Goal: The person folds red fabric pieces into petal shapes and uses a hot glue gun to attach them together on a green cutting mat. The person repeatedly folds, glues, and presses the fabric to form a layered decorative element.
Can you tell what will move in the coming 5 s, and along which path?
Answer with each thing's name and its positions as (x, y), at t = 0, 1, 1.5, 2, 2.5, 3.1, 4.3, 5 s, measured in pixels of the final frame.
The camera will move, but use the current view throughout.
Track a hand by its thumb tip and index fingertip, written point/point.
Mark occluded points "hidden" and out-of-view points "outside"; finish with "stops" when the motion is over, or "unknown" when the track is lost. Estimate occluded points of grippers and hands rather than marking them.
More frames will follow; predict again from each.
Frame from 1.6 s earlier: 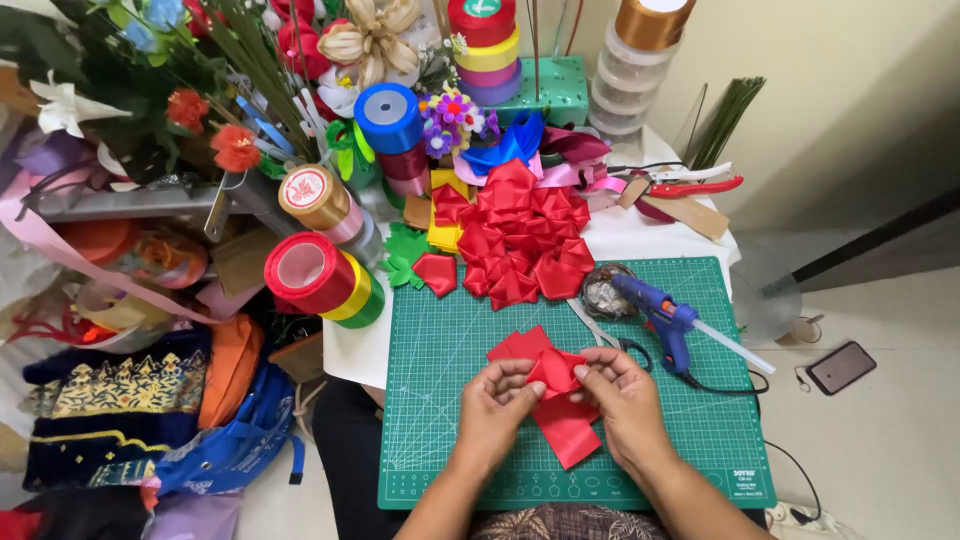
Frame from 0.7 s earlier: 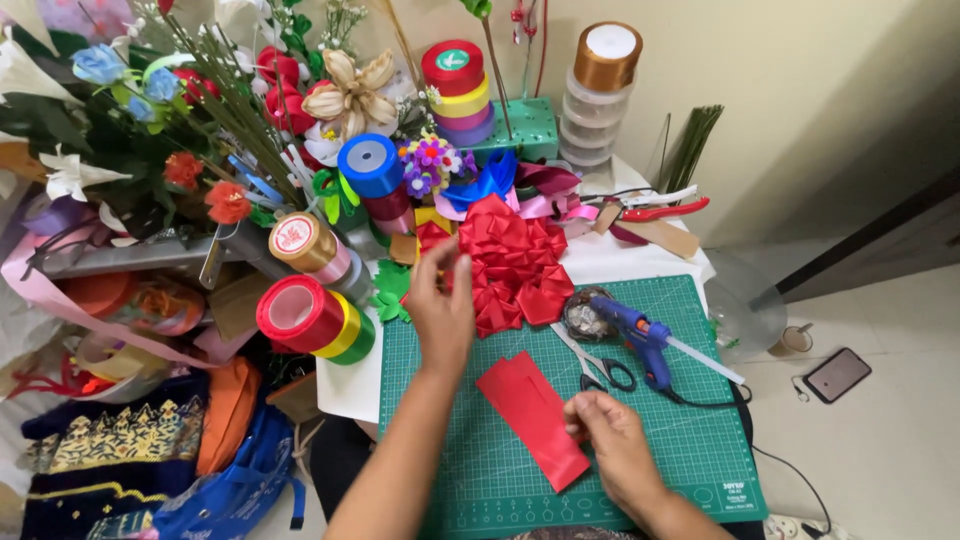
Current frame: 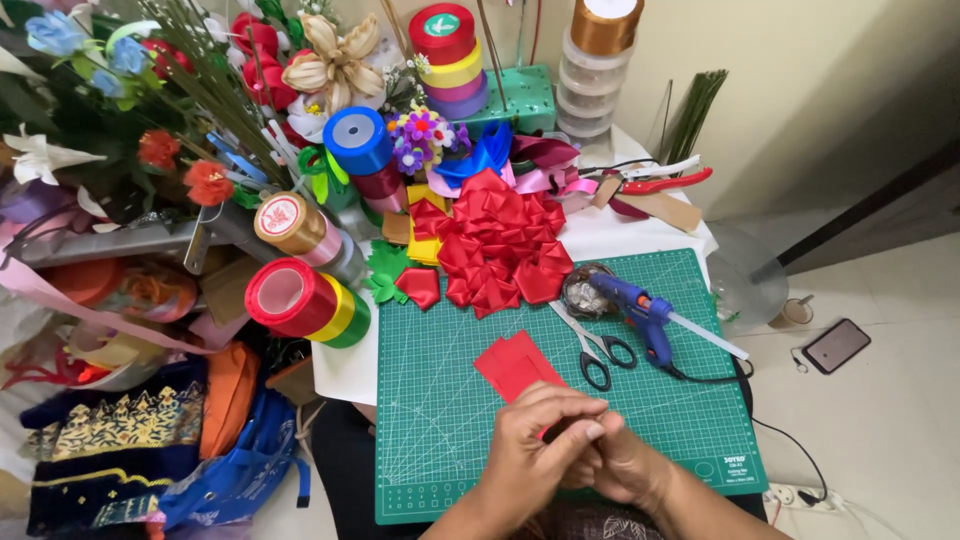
red satin ribbon piece: (528, 370) (528, 370) (528, 383) (516, 386) (495, 405) (473, 414) (452, 420) (468, 419)
blue hot glue gun: (636, 305) (636, 305) (636, 305) (636, 305) (635, 305) (641, 364) (619, 386) (619, 387)
left hand: (601, 425)/(605, 407) (507, 380)/(493, 377) (521, 387)/(507, 389) (533, 387)/(533, 388) (514, 392)/(507, 366) (514, 399)/(508, 365) (519, 402)/(514, 370) (520, 403)/(518, 378)
right hand: (614, 421)/(597, 457) (577, 393)/(585, 422) (562, 406)/(567, 369) (562, 401)/(564, 378) (634, 344)/(664, 311) (638, 389)/(634, 398) (614, 407)/(618, 399) (614, 409)/(618, 399)

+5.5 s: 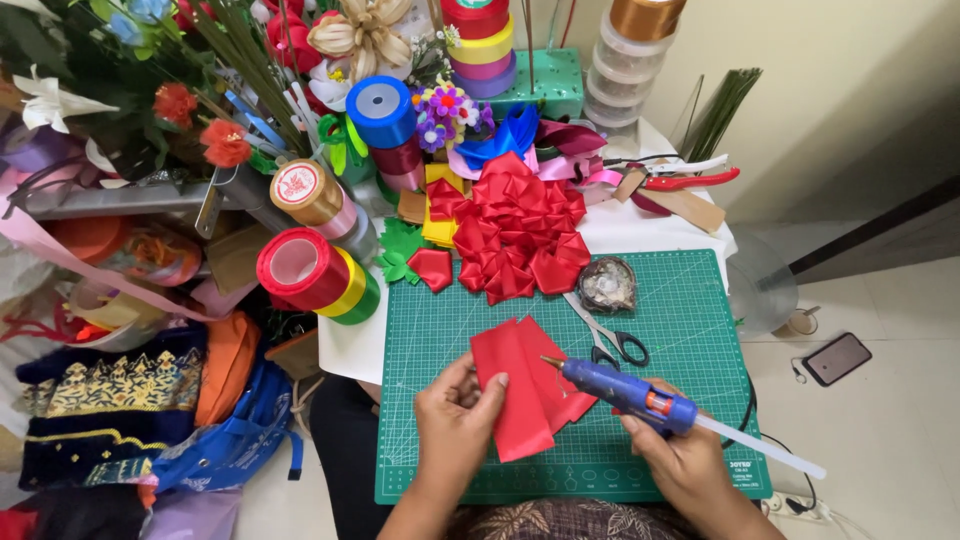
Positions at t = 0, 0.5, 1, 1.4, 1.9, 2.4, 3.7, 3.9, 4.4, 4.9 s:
red satin ribbon piece: (511, 391) (473, 366) (473, 367) (472, 367) (470, 365) (495, 387) (526, 410) (538, 374) stops
blue hot glue gun: (633, 395) (613, 430) (607, 431) (605, 428) (605, 422) (656, 296) (643, 299) stops
left hand: (502, 376)/(499, 351) (460, 359)/(442, 329) (463, 361)/(447, 332) (461, 361)/(445, 330) (457, 359)/(442, 331) (488, 373)/(480, 337) (519, 378)/(558, 369) (532, 401)/(562, 375) (528, 378)/(555, 384) (544, 387)/(560, 381)
right hand: (629, 420)/(634, 387) (614, 451)/(613, 442) (608, 450)/(614, 443) (606, 448)/(614, 444) (604, 443)/(614, 442) (650, 313)/(648, 329) (578, 407)/(574, 400) (588, 398)/(580, 391) (580, 403)/(578, 395) (564, 394)/(571, 399)

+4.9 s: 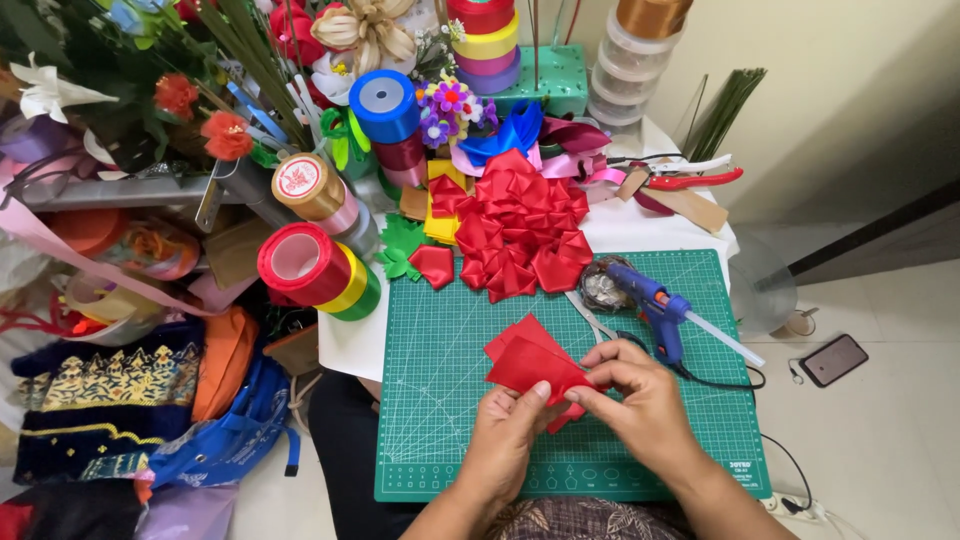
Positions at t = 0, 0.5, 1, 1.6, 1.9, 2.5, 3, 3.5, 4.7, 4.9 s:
red satin ribbon piece: (537, 372) (529, 368) (523, 374) (522, 372) (528, 374) (536, 376) (536, 373) (565, 401) (545, 401) (544, 401)
left hand: (550, 383)/(566, 377) (541, 379)/(562, 382) (557, 385)/(552, 379) (554, 384)/(547, 371) (560, 387)/(546, 371) (569, 399)/(543, 373) (558, 394)/(534, 361) (581, 431)/(568, 378) (542, 382)/(559, 373) (543, 382)/(561, 375)
right hand: (570, 391)/(576, 395) (561, 391)/(577, 394) (559, 391)/(569, 399) (567, 385)/(563, 369) (569, 384)/(564, 380) (572, 381)/(573, 389) (572, 383)/(564, 379) (573, 385)/(569, 345) (585, 399)/(565, 385) (585, 400)/(566, 386)

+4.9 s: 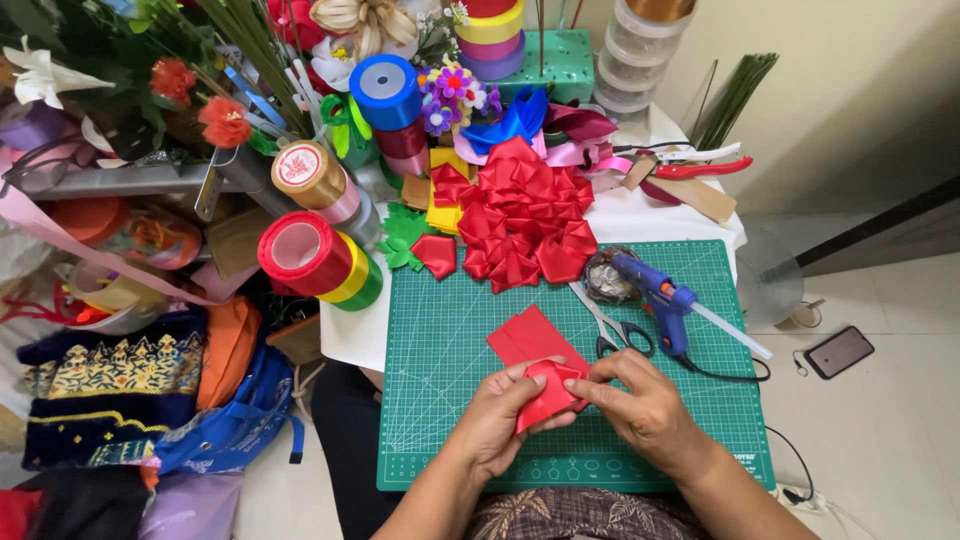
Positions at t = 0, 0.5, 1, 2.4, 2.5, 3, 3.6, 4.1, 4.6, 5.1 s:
red satin ribbon piece: (547, 393) (548, 394) (543, 396) (553, 393) (553, 401) (549, 398) (551, 399) (549, 395) (531, 374) (528, 375)
blue hot glue gun: (655, 287) (655, 287) (655, 287) (655, 287) (655, 287) (655, 287) (655, 287) (655, 287) (657, 289) (631, 386)
left hand: (546, 374)/(564, 367) (546, 378)/(563, 368) (556, 386)/(559, 366) (557, 385)/(537, 342) (561, 395)/(539, 343) (553, 380)/(524, 336) (554, 380)/(528, 339) (544, 378)/(518, 339) (516, 359)/(487, 324) (511, 357)/(480, 320)
right hand: (589, 393)/(570, 378) (589, 396)/(567, 382) (586, 402)/(560, 388) (569, 393)/(559, 387) (572, 402)/(549, 391) (563, 387)/(562, 391) (564, 385)/(566, 390) (608, 369)/(591, 375) (642, 317)/(660, 307) (625, 408)/(620, 384)

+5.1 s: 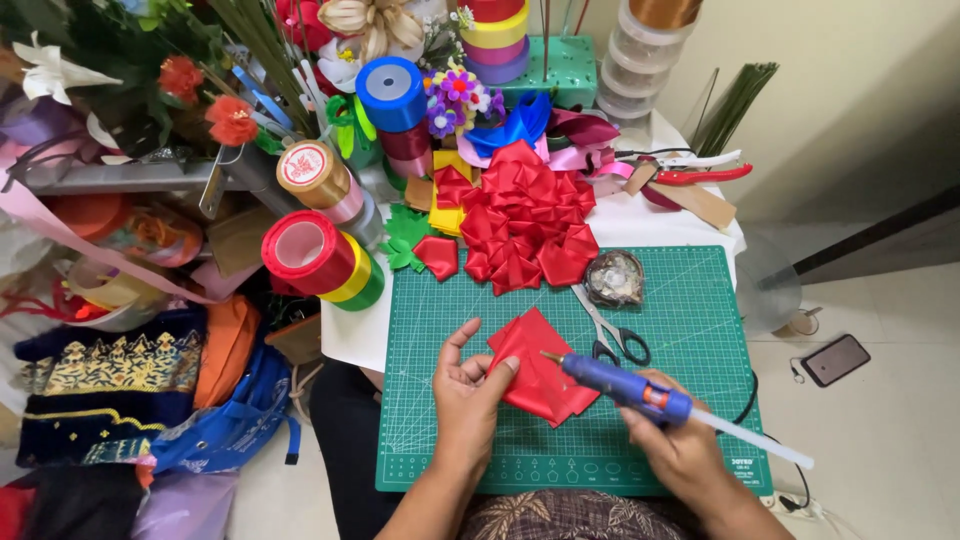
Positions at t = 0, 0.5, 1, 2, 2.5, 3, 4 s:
blue hot glue gun: (629, 388) (616, 392) (615, 392) (622, 399) (614, 408) (613, 407) (654, 298)
right hand: (622, 411)/(617, 386) (613, 409)/(614, 407) (613, 412)/(618, 409) (620, 417)/(624, 417) (613, 427)/(620, 427) (613, 427)/(622, 427) (646, 317)/(661, 307)

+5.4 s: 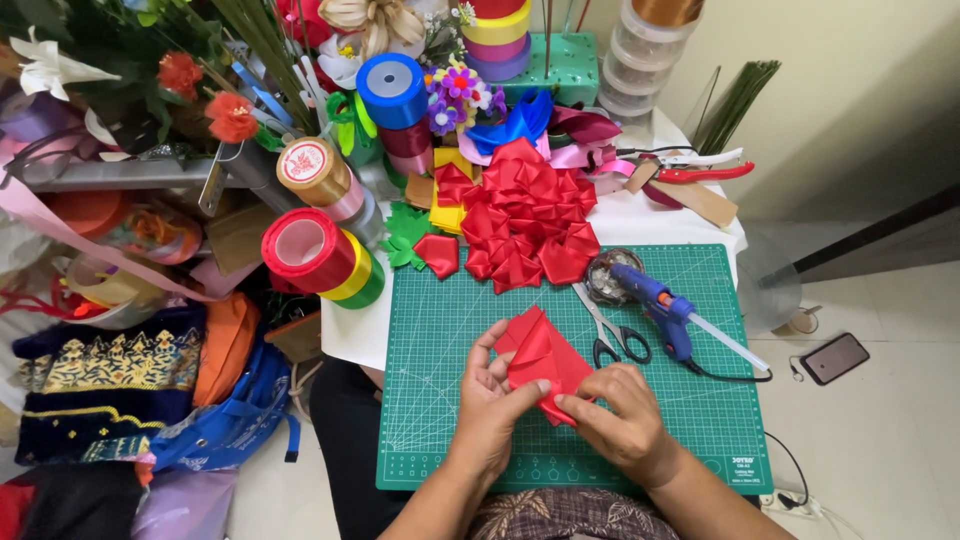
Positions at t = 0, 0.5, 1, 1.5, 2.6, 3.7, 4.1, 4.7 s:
red satin ribbon piece: (537, 370) (537, 371) (548, 364) (546, 360) (554, 365) (560, 373) (557, 372) (549, 402)
left hand: (548, 383)/(507, 323) (547, 384)/(502, 325) (548, 385)/(517, 335) (547, 381)/(506, 329) (557, 390)/(516, 328) (564, 403)/(523, 328) (562, 397)/(518, 331) (550, 385)/(521, 334)
right hand: (573, 406)/(562, 398) (568, 417)/(561, 399) (575, 413)/(567, 400) (566, 400)/(565, 392) (563, 395)/(579, 388) (569, 394)/(577, 404) (570, 394)/(573, 402) (560, 422)/(568, 428)

